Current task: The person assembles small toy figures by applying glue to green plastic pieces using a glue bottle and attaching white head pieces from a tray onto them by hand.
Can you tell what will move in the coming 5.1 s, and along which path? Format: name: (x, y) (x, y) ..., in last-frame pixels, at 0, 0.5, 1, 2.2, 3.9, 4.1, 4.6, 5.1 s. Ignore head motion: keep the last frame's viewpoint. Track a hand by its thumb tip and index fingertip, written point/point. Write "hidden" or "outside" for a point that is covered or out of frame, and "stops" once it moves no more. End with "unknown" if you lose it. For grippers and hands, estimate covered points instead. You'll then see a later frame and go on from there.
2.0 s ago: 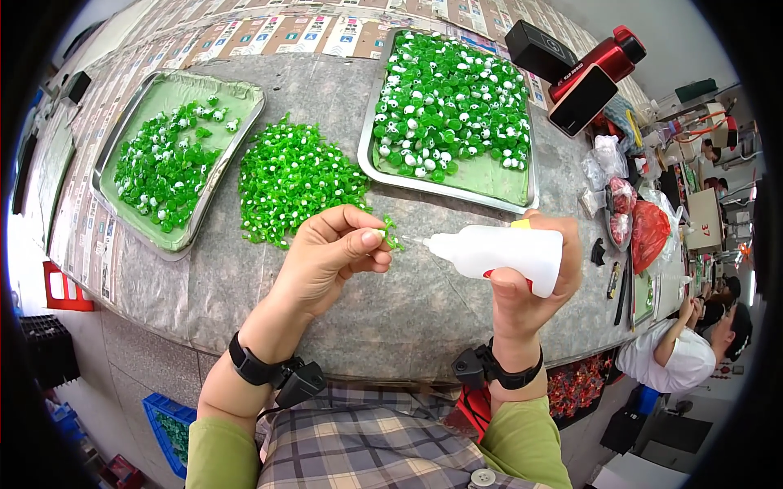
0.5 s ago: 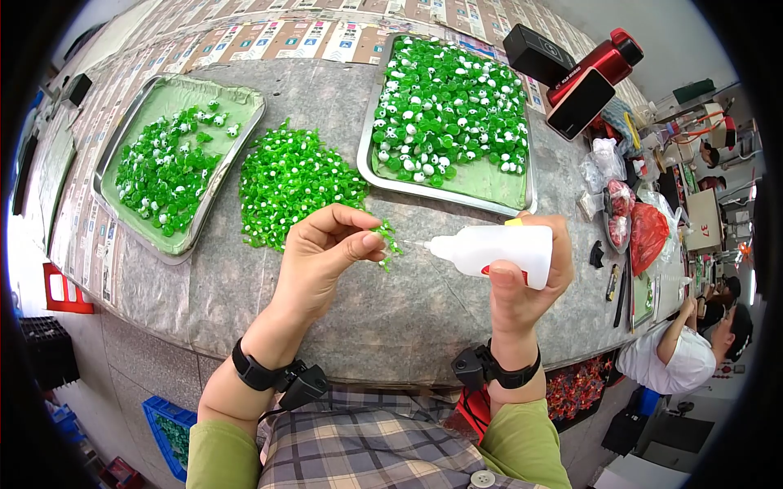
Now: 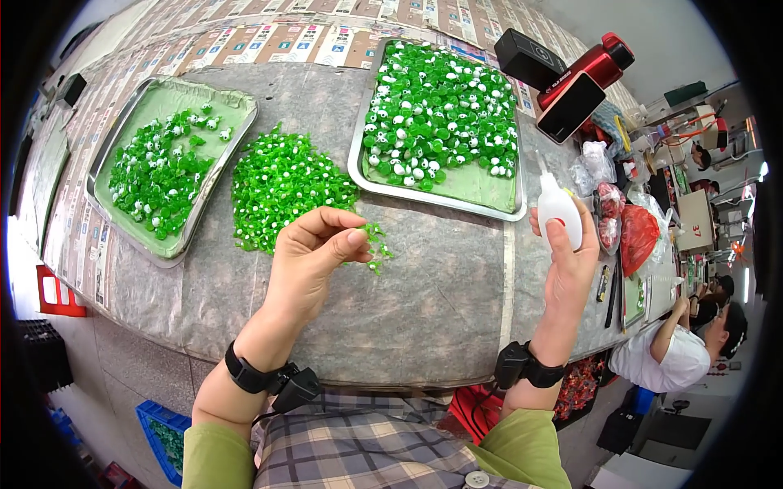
white glue bottle: (558, 214) (540, 241) (547, 240) stops
small green plastic piece: (368, 229) (364, 226) (368, 225) (375, 239) (390, 258) (389, 258) (394, 265) (394, 265)
white panda figure on green base: hidden hidden hidden (387, 245) (402, 259) (402, 259) stops
left hand: (358, 232)/(359, 223) (353, 228)/(356, 221) (355, 229)/(355, 221) (363, 237)/(367, 231) (383, 265)/(383, 255) (383, 268)/(383, 256) (389, 273)/(388, 262) (388, 273)/(386, 263)
right hand: (554, 223)/(564, 199) (539, 245)/(556, 223) (453, 185)/(460, 169) (399, 257)/(394, 234) (413, 265)/(411, 249) (412, 268)/(412, 252) (413, 274)/(415, 261) (414, 271)/(399, 248)

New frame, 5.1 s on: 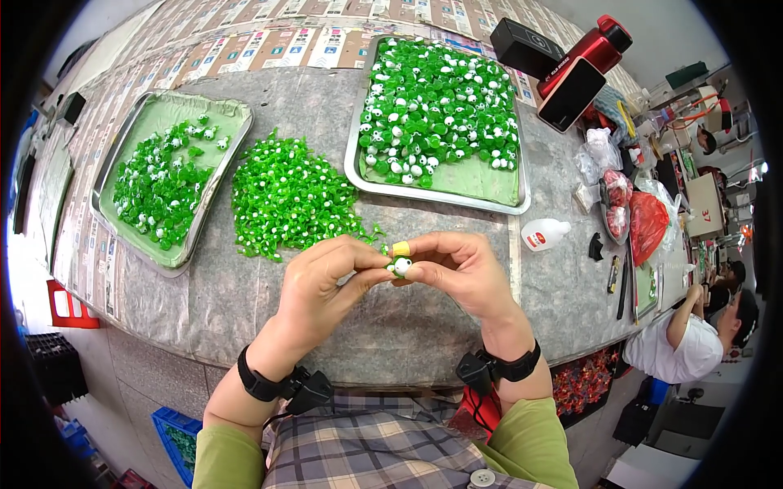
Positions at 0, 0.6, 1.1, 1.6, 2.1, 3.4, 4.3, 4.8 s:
white glue bottle: (543, 233) (543, 233) (543, 233) (543, 233) (543, 233) (494, 260) (486, 250) (491, 256)
small green plastic piece: hidden hidden hidden (372, 260) (375, 248) (378, 248) (374, 245) (372, 239)
left hand: (386, 274)/(383, 264) (384, 268)/(381, 259) (381, 263)/(377, 253) (216, 189)/(235, 163) (371, 246)/(376, 233) (362, 243)/(367, 240) (361, 243)/(366, 246) (362, 243)/(363, 233)
right hand: (412, 271)/(396, 248) (407, 258)/(393, 246) (405, 252)/(391, 242) (383, 265)/(389, 255) (477, 236)/(483, 220) (466, 287)/(513, 243) (469, 269)/(504, 235) (473, 274)/(507, 238)

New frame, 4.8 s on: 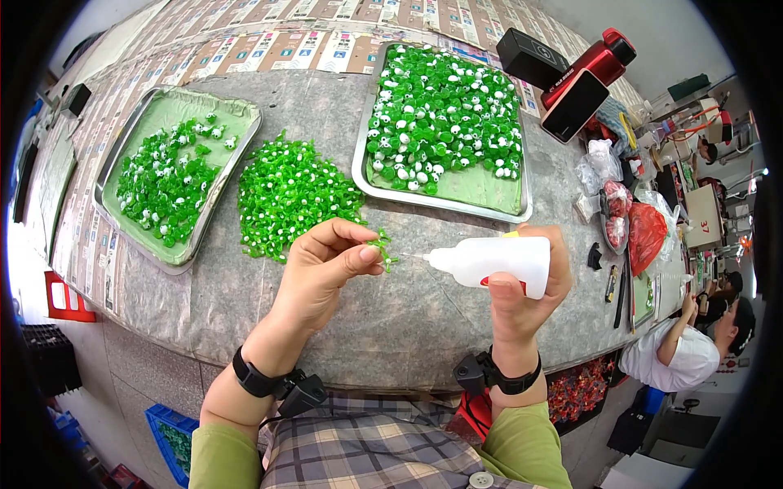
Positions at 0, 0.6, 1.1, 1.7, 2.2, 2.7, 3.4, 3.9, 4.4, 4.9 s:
white glue bottle: (494, 263) (534, 245) (547, 244) stops
small green plastic piece: (378, 243) (377, 242) (372, 238) (370, 235) (384, 256) (387, 259) (379, 250) (384, 251) (390, 259) (389, 261)
white panda figure on green base: hidden hidden hidden (411, 176) (397, 259) stops
left hand: (368, 247)/(369, 237) (367, 247)/(367, 234) (360, 241)/(363, 231) (358, 238)/(361, 228) (379, 257)/(381, 245) (379, 260)/(381, 248) (368, 248)/(371, 240) (374, 252)/(375, 244) (382, 267)/(381, 258) (382, 270)/(380, 258)
right hand: (478, 279)/(511, 246) (535, 255)/(550, 225) (544, 247)/(555, 228) (410, 180)/(421, 167) (400, 270)/(400, 247) (404, 270)/(402, 250) (405, 267)/(402, 246) (410, 262)/(407, 240) (413, 261)/(401, 238) (409, 259)/(395, 245)

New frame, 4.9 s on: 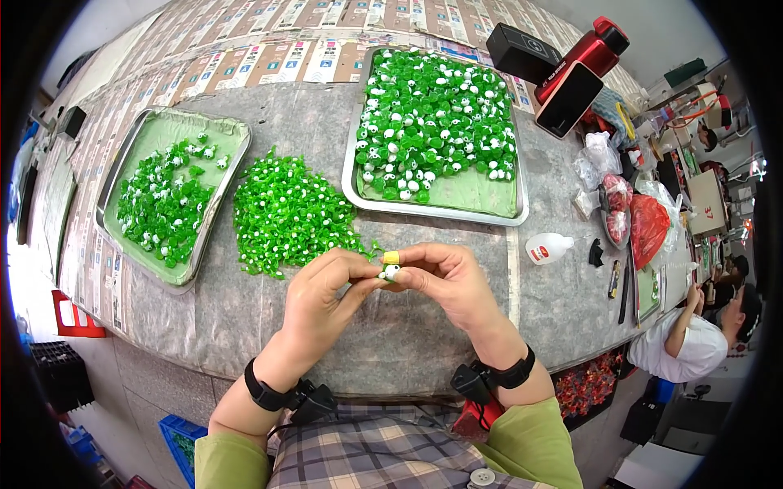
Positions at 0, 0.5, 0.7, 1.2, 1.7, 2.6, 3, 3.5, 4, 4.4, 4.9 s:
white glue bottle: (547, 248) (547, 248) (547, 248) (547, 248) (547, 248) (488, 260) (462, 273) (470, 267) (476, 269) (465, 271) (549, 211)
small green plastic piece: (382, 274) (281, 220) hidden hidden hidden hidden hidden hidden hidden hidden hidden
white panda figure on green base: (391, 271) (283, 211) hidden hidden hidden hidden hidden hidden hidden hidden hidden
small green plastic piece: hidden (383, 271) (377, 269) (381, 274) (355, 246) (367, 257) (367, 258) (366, 257) stops
left hand: (375, 283)/(372, 272) (269, 232)/(276, 225) (180, 215)/(196, 187) (384, 278)/(388, 262) (344, 248)/(355, 236) (354, 256)/(359, 250) (355, 256)/(359, 254) (353, 254)/(359, 256) (357, 256)/(358, 253) (355, 259)/(355, 248) (352, 256)/(352, 245)
right hand: (401, 272)/(388, 258) (406, 258)/(405, 250) (385, 275)/(399, 263) (394, 279)/(398, 266) (591, 238)/(613, 219) (466, 283)/(510, 240) (431, 299)/(479, 255) (441, 289)/(482, 252) (449, 291)/(492, 253) (442, 290)/(483, 254) (540, 225)/(554, 199)

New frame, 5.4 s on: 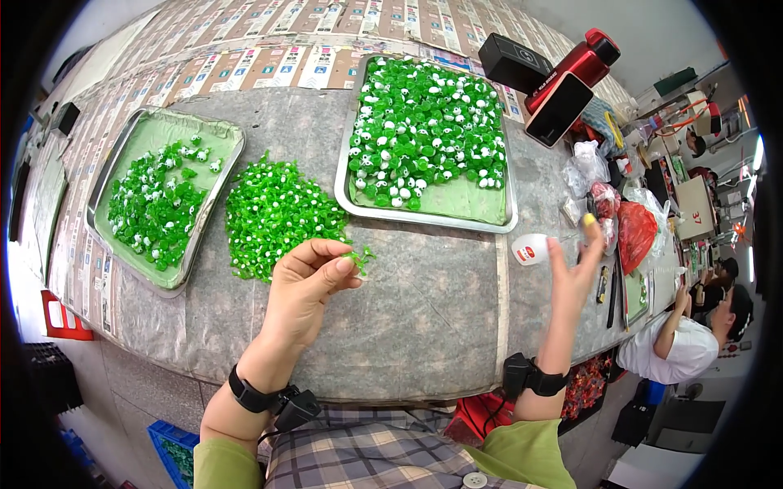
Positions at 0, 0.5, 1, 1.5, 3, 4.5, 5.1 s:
small green plastic piece: (352, 257) (352, 256) (352, 254) (362, 266) (363, 265) (370, 279) hidden
white panda figure on green base: hidden hidden (416, 202) (381, 275) (377, 266) (379, 277) hidden
right hand: (559, 241)/(579, 224) (418, 208)/(417, 197) (419, 207)/(421, 197) (394, 270)/(387, 253) (389, 272)/(383, 253) (388, 273)/(375, 265) (381, 255)/(389, 248)

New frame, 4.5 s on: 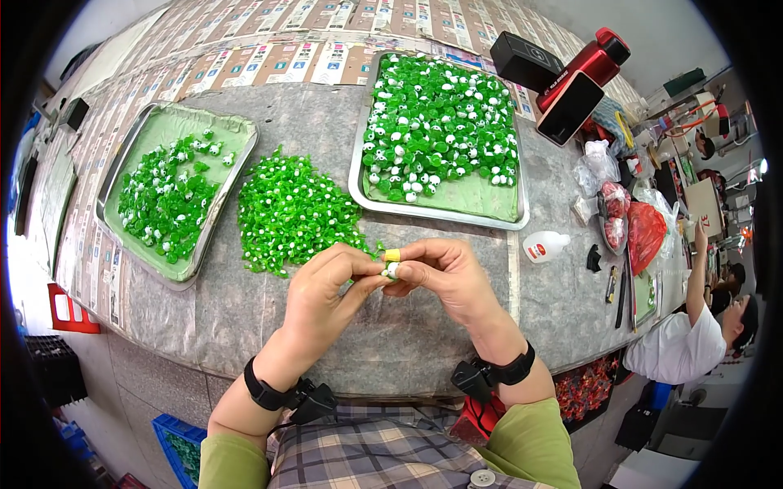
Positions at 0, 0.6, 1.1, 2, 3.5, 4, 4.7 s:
white glue bottle: (544, 246) (544, 246) (544, 246) (554, 223) (474, 262) (472, 270) (554, 227)
small green plastic piece: hidden (380, 247) (393, 267) (373, 257) hidden (367, 257) (364, 253)
left hand: (380, 279)/(374, 269) (215, 207)/(235, 182) (379, 275)/(390, 255) (359, 256)/(366, 244) unknown
right hand: (403, 267)/(389, 258) (394, 249)/(402, 242) (395, 271)/(398, 268) (544, 236)/(550, 207) (451, 283)/(491, 246) (455, 290)/(493, 253) (549, 232)/(561, 211)

